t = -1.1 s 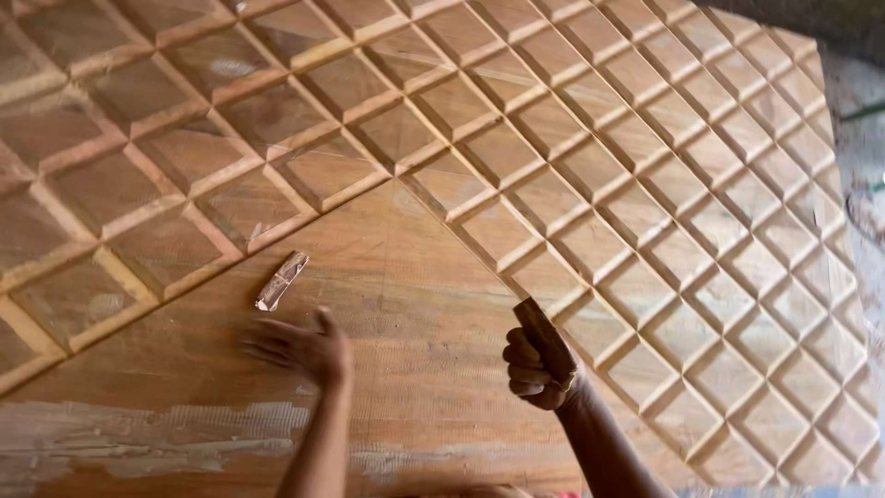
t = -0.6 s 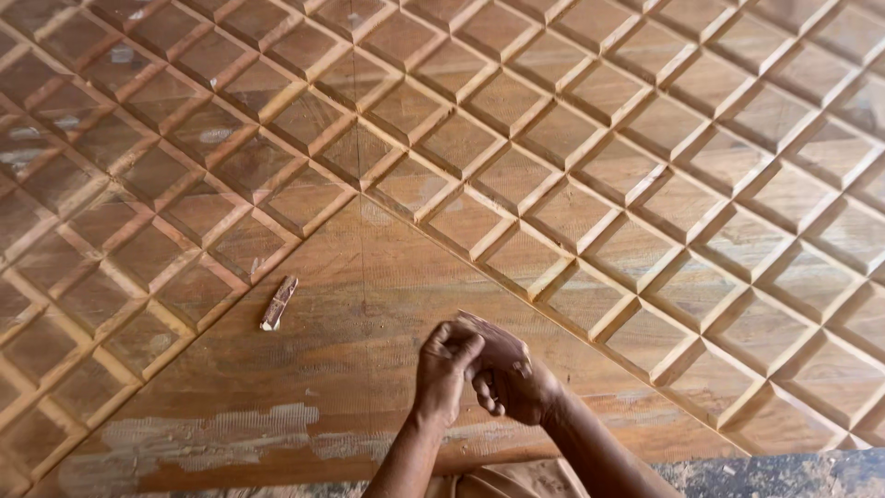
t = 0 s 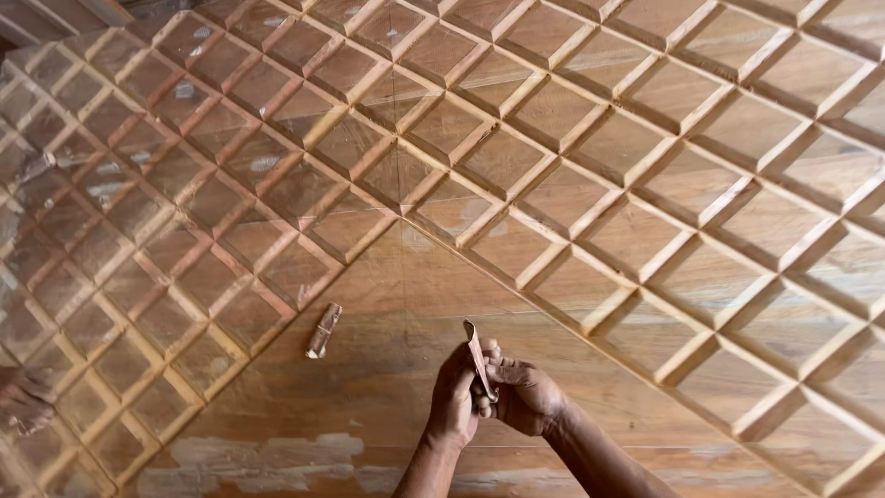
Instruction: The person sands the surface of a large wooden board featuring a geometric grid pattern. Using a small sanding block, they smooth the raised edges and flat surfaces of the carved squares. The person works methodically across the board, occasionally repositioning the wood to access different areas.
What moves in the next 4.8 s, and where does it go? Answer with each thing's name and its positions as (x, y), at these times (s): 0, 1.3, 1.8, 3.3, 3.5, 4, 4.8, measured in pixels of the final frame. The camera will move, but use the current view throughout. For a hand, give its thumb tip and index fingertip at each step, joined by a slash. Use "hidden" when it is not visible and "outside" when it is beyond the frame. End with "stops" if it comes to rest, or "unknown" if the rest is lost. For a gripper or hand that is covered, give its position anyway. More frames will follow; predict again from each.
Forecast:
folded sandpaper with pale backing: (478, 360) (446, 240) (420, 222) (447, 237) (436, 231) (455, 234) (465, 243)
left hand: (471, 346)/(482, 340) (445, 218)/(429, 228) (430, 222)/(422, 216) (456, 233)/(439, 230) (444, 233)/(429, 226) (451, 234)/(441, 222) (462, 244)/(444, 230)
right hand: (493, 360)/(479, 366) (579, 197)/(645, 216) stops

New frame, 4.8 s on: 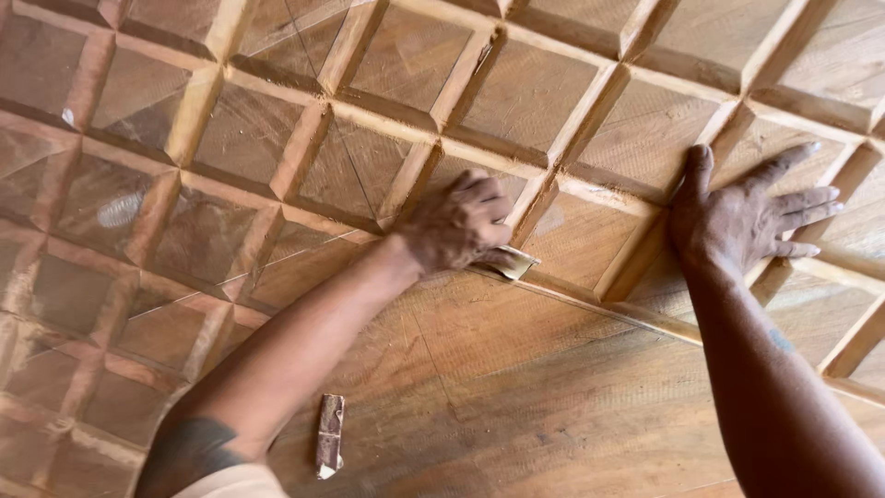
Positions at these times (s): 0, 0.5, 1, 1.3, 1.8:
folded sandpaper with pale backing: (506, 261) (421, 241) (277, 201) (375, 265) (425, 256)
left hand: (506, 269)/(462, 243) (443, 240)/(425, 227) (294, 202)/(279, 215) (376, 280)/(383, 283) (422, 276)/(406, 262)
right hand: (692, 149)/(820, 154) (709, 141)/(836, 150) (705, 146)/(827, 156) (702, 149)/(828, 159) (628, 218)/(710, 164)

